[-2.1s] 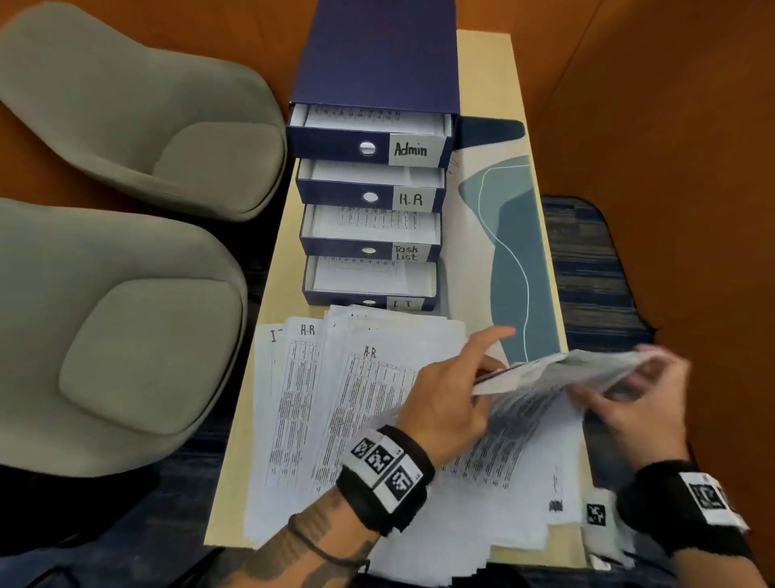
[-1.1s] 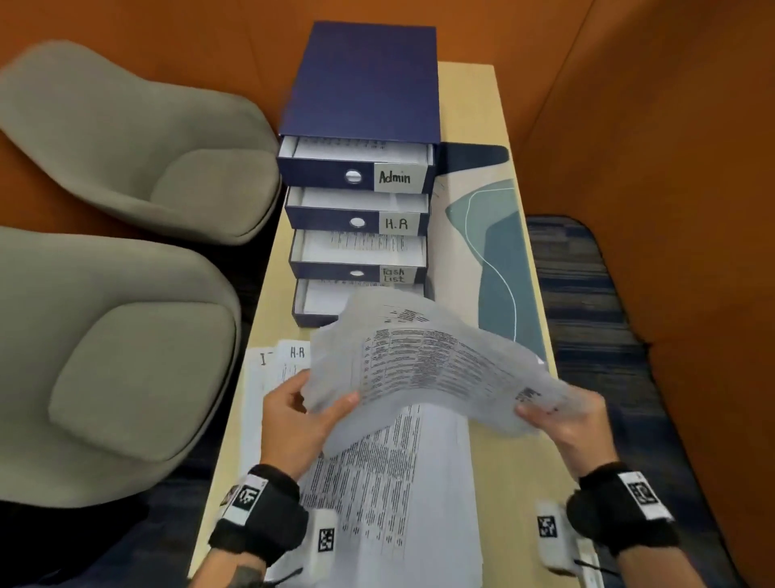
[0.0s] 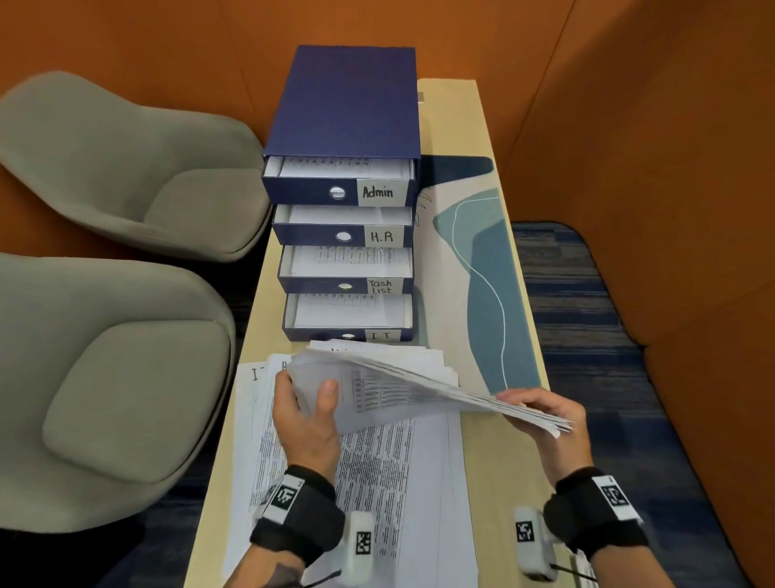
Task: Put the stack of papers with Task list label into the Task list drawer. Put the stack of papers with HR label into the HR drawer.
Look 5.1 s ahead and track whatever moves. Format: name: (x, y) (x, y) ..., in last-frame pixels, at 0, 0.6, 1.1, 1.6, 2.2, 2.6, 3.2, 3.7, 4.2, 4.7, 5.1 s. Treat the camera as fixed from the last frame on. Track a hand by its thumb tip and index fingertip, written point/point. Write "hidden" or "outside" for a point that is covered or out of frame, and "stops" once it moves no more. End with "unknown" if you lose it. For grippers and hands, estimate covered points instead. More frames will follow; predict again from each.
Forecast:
stack of papers labelled Task list: (418, 392) (426, 391) (432, 400) (432, 417) (426, 399) (366, 352) (361, 329) (334, 285) (352, 260) stops
left hand: (329, 381)/(314, 372) (343, 363)/(334, 374) (355, 415)/(338, 389) (362, 429)/(353, 404) (387, 393)/(369, 335) (329, 345)/(295, 347) (314, 328)/(323, 336) (267, 308)/(276, 311) (310, 257)/(304, 273) (373, 293)/(361, 276) (363, 292)/(348, 282)
right hand: (506, 410)/(504, 403) (506, 421)/(509, 399) (520, 409)/(525, 393) (497, 422)/(501, 399) (479, 343)/(476, 332) (423, 368)/(446, 346) (426, 362)/(419, 344) (381, 308)/(396, 295) (406, 363)/(414, 345) (436, 461)/(452, 441) (432, 462)/(467, 440)

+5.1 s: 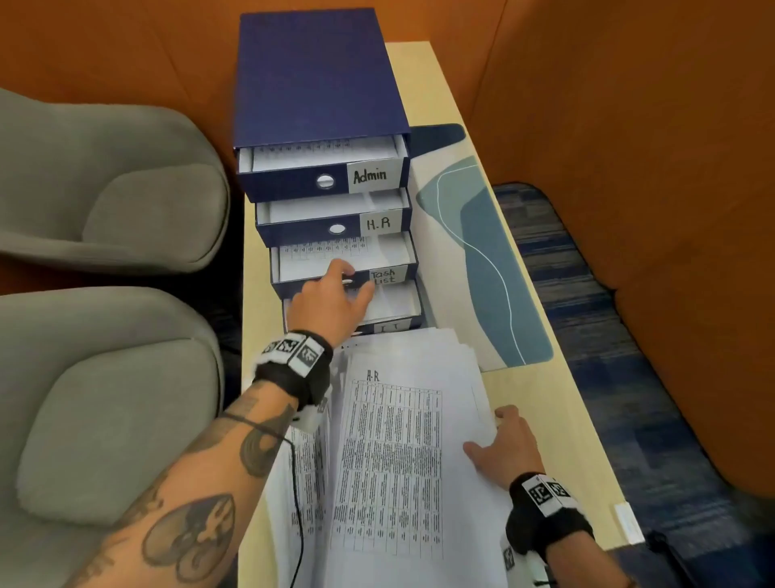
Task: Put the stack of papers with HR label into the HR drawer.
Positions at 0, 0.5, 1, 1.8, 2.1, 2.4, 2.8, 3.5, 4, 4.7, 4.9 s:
stack of papers labelled H.R: (400, 461) (400, 461) (431, 456) (446, 462) (453, 467) (449, 465) (478, 434) (490, 449) (490, 441) (484, 449) (491, 454)
left hand: (373, 286)/(351, 277) (369, 437)/(334, 424) (368, 444)/(368, 444) (381, 442)/(344, 411) (384, 419)/(381, 406) (383, 424)/(353, 456) (382, 432)/(381, 433) (425, 411)/(422, 401) (441, 409)/(426, 394) (416, 415)/(381, 435) (393, 395)/(370, 423)
right hand: (465, 445)/(494, 416) (448, 449)/(486, 414) (493, 438)/(490, 443) (529, 451)/(537, 455) (526, 455)/(519, 445) (526, 445)/(529, 448) (565, 425)/(557, 418) (550, 402)/(532, 376) (534, 383)/(521, 361) (541, 374)/(541, 365) (570, 386)/(556, 368)

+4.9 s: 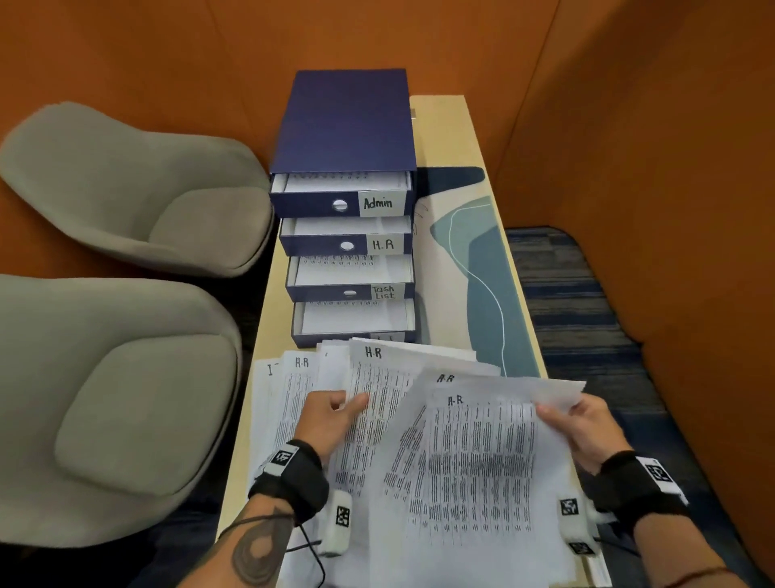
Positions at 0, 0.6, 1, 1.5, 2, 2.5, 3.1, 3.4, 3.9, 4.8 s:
stack of papers labelled H.R: (463, 470) (453, 468) (454, 469) (457, 467) (456, 464) (465, 462) (465, 387) (461, 389) (463, 397) (448, 385)
left hand: (372, 395)/(346, 415) (389, 409)/(397, 414) (393, 412)/(374, 381) (389, 399)/(349, 415) (388, 405)/(382, 406) (379, 390)/(387, 400) (386, 426)/(377, 416) (371, 386)/(365, 385) (364, 406)/(364, 393) (378, 396)/(365, 383)
right hand: (538, 409)/(533, 394) (507, 410)/(513, 387) (515, 424)/(513, 397) (524, 425)/(517, 399) (512, 409)/(515, 389) (525, 405)/(531, 387) (532, 369)/(516, 356) (523, 379)/(523, 360) (524, 404)/(526, 383) (503, 398)/(514, 379)

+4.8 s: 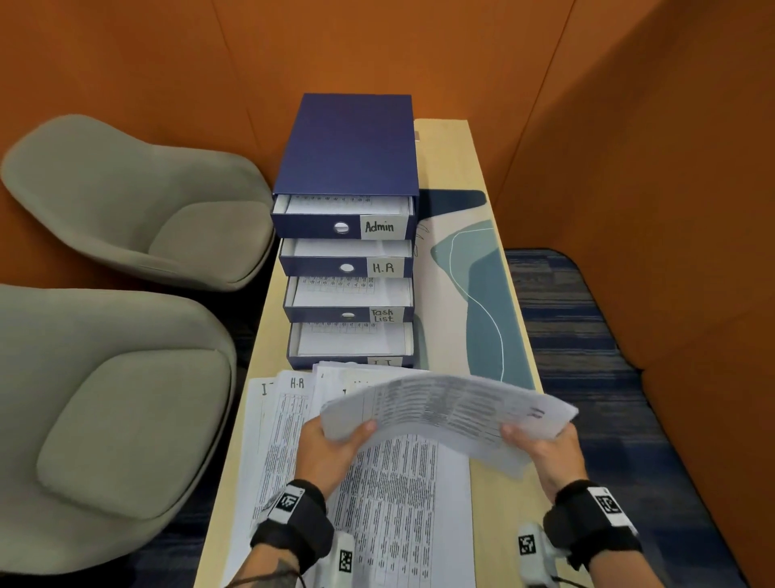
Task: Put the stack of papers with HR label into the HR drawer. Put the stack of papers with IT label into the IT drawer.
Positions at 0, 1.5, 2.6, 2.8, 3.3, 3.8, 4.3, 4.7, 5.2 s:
stack of papers labelled H.R: (446, 415) (368, 316) (373, 279) (359, 268) (350, 255) (349, 247) stops
stack of papers labelled I.T: (397, 491) (397, 491) (397, 491) (397, 491) (397, 491) (397, 491) (393, 492) (421, 497) (440, 509)
left hand: (373, 425)/(360, 411) (297, 318)/(313, 330) (304, 267)/(310, 271) (296, 242)/(306, 256) (300, 246)/(313, 254) (354, 407)/(344, 407) (348, 424)/(344, 431) (358, 436)/(341, 423) (371, 449)/(342, 429)
right hand: (503, 431)/(514, 412) (407, 306)/(406, 286) (409, 281)/(416, 264) (391, 274)/(398, 260) (365, 274)/(363, 258) (365, 292)/(369, 266) (442, 456)/(467, 441) (474, 449)/(480, 462) (493, 461)/(494, 454)

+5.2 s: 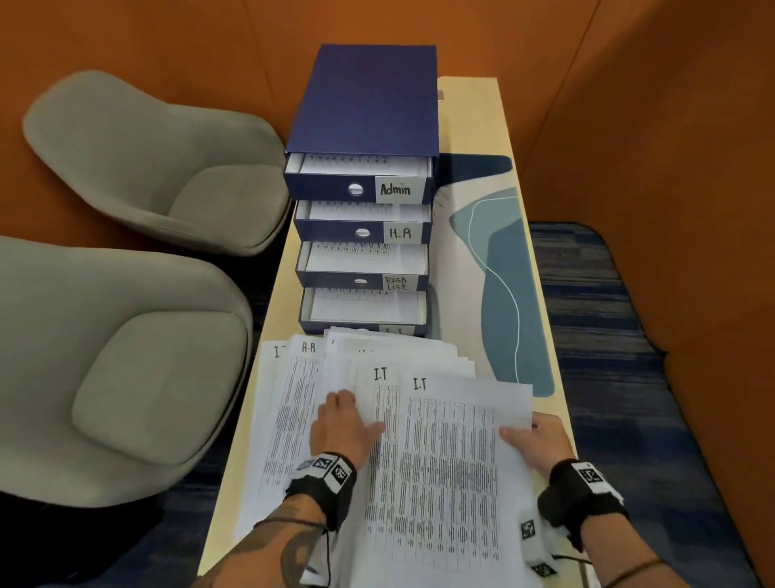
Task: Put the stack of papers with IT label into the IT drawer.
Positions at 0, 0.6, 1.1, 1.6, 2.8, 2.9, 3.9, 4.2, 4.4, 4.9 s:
stack of papers labelled I.T: (446, 475) (444, 476) (450, 475) (456, 479) (456, 473) (458, 472) (520, 468) (533, 390) (497, 345) (459, 370)
left hand: (379, 414)/(351, 394) (383, 407)/(371, 393) (402, 406)/(380, 415) (374, 404)/(374, 396) (376, 396)/(354, 391) (367, 393)/(355, 394) (390, 397)/(361, 363) (452, 385)/(428, 349) (438, 346)/(399, 310) (409, 379)/(404, 363)
right hand: (502, 433)/(502, 426) (491, 430)/(494, 422) (503, 433)/(508, 424) (531, 445)/(532, 435) (517, 447)/(516, 423) (515, 444)/(516, 422) (602, 437)/(603, 423) (606, 372)/(619, 351) (566, 321)/(574, 294) (492, 368)/(496, 352)

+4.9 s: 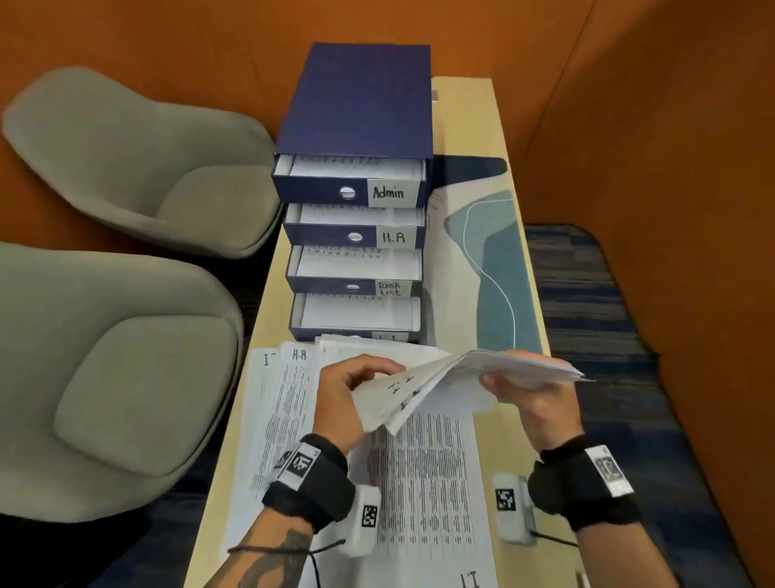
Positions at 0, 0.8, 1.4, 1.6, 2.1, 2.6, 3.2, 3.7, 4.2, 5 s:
stack of papers labelled I.T: (454, 382) (463, 394) (443, 361) (410, 355) (367, 393) (357, 322) (355, 313) stops
stack of papers labelled I.T: (418, 470) (418, 470) (418, 470) (418, 470) (418, 470) (418, 470) (404, 475) (461, 516) (443, 494) (436, 472)
left hand: (402, 391)/(397, 374) (406, 405)/(401, 393) (407, 386)/(396, 372) (377, 374)/(368, 362) (321, 422)/(306, 444) (300, 336)/(297, 358) (383, 494)/(398, 432) (468, 446)/(502, 418) (448, 450)/(431, 437) (460, 419)/(469, 396)
right hand: (488, 381)/(493, 363) (462, 412)/(487, 382) (462, 394)/(474, 375) (450, 381)/(454, 356) (415, 418)/(406, 406) (407, 353)/(413, 339) (448, 538)/(477, 523) (528, 464)/(528, 445) (541, 465)/(564, 453) (512, 430)/(506, 426)

